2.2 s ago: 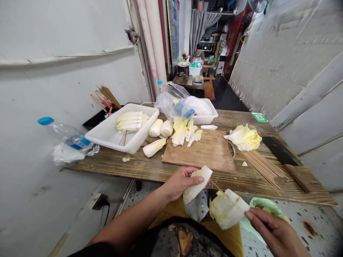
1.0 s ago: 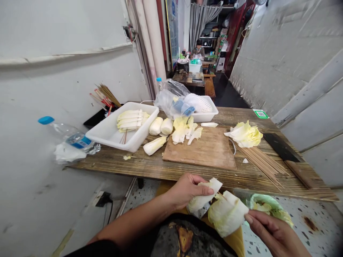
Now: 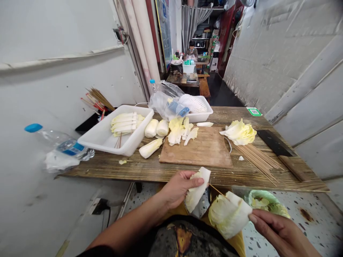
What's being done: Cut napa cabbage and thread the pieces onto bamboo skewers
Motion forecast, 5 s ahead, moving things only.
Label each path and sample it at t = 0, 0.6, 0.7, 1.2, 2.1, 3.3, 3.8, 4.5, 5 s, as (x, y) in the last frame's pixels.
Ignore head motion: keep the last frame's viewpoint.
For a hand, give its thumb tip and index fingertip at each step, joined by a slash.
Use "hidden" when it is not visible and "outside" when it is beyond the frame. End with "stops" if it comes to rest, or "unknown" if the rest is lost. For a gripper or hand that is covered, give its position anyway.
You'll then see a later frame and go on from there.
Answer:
bamboo skewer with cabbage pieces: (231, 213) (232, 215) (232, 215) (231, 218) (230, 219) (223, 180) (208, 192) (225, 187) (238, 195)
wide cabbage leaf piece: (198, 188) (198, 189) (198, 189) (199, 190) (202, 196) (207, 175) (204, 172) (216, 175) (231, 184)
left hand: (205, 181)/(205, 182) (205, 184)/(206, 185) (205, 184)/(205, 186) (207, 187)/(205, 189) (212, 196)/(210, 195) (206, 178)/(208, 175) (207, 188)/(204, 164) (196, 162)/(196, 154) unknown
right hand: (248, 222)/(239, 221) (248, 227)/(238, 221) (248, 227)/(238, 221) (248, 224)/(238, 225) (244, 223)/(234, 226) (232, 186)/(230, 190) (223, 187)/(223, 198) (235, 201)/(230, 194) (251, 211)/(245, 207)

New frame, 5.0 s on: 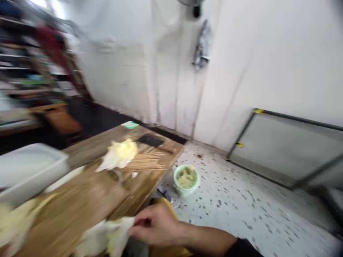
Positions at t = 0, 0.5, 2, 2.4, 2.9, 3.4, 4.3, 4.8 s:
bamboo skewer with cabbage pieces: (110, 237) (127, 229) outside outside outside outside outside outside
wide cabbage leaf piece: (92, 239) (114, 225) outside outside outside outside outside outside
right hand: (129, 234)/(127, 235) (136, 226)/(134, 233) (117, 248)/(128, 252) (118, 256)/outside (119, 255)/outside outside outside outside

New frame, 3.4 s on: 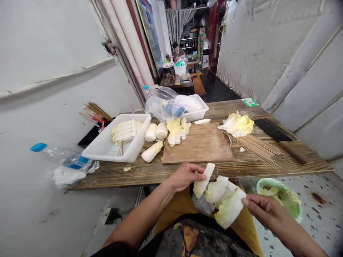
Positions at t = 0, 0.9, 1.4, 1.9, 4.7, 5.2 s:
bamboo skewer with cabbage pieces: (229, 205) (230, 210) (238, 208) (236, 216) hidden (229, 226)
wide cabbage leaf piece: (217, 189) (220, 193) (228, 192) (226, 200) hidden hidden
narrow cabbage leaf strip: (204, 179) (206, 185) (199, 174) (199, 191) (201, 193) (212, 213)
left hand: (209, 179)/(209, 174) (212, 190)/(213, 186) (201, 172)/(204, 172) (202, 178)/(205, 181) (207, 191)/(211, 188) (212, 210)/(217, 202)
right hand: (241, 200)/(241, 212) (241, 210)/(237, 219) (250, 213)/(245, 215) (248, 226)/(248, 230) unknown

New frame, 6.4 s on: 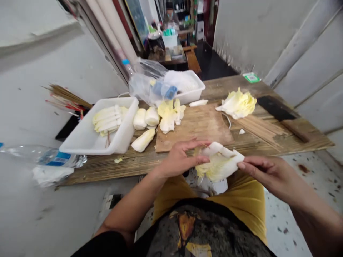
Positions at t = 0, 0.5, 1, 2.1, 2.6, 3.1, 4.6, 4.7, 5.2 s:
bamboo skewer with cabbage pieces: (221, 163) (217, 165) (219, 172) hidden hidden hidden (230, 189) (230, 189) (228, 191)
narrow cabbage leaf strip: (210, 151) (203, 158) (207, 167) hidden hidden hidden hidden hidden hidden
tapered cabbage leaf piece: hidden hidden hidden hidden hidden (190, 141) (199, 165) (199, 165) (202, 169)
left hand: (211, 163)/(215, 145) (211, 158)/(215, 156) (216, 164)/(219, 161) (181, 137)/(182, 131) (173, 119)/(174, 118) (182, 125)/(183, 125) (206, 158)/(206, 159) (206, 158)/(207, 159) (211, 162)/(209, 162)
right hand: (238, 169)/(234, 173) (228, 168)/(223, 172) (229, 175)/(228, 184) unknown

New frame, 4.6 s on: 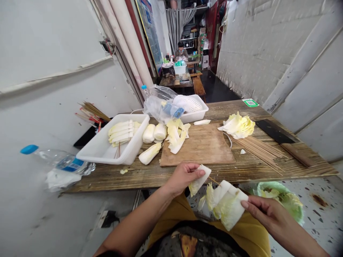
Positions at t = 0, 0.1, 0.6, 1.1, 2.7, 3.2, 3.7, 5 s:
bamboo skewer with cabbage pieces: (229, 205) (229, 205) (227, 207) (228, 207) (233, 244) outside (220, 249) hidden
tapered cabbage leaf piece: (200, 179) (200, 179) (202, 183) (203, 180) (205, 223) outside (201, 241) hidden
left hand: (206, 172)/(207, 174) (207, 172)/(207, 174) (211, 177)/(210, 177) (209, 181)/(210, 175) (210, 239)/(214, 226) outside (203, 246)/(211, 237) (88, 171)/(106, 156)

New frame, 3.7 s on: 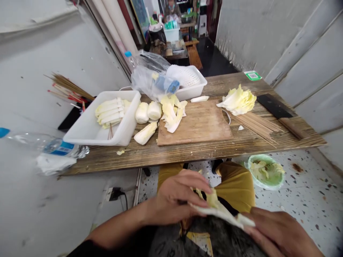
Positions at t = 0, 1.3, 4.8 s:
bamboo skewer with cabbage pieces: (221, 212) hidden (111, 109)
left hand: (206, 211)/(213, 204) (76, 152)/(96, 136) (169, 164)/(172, 163)

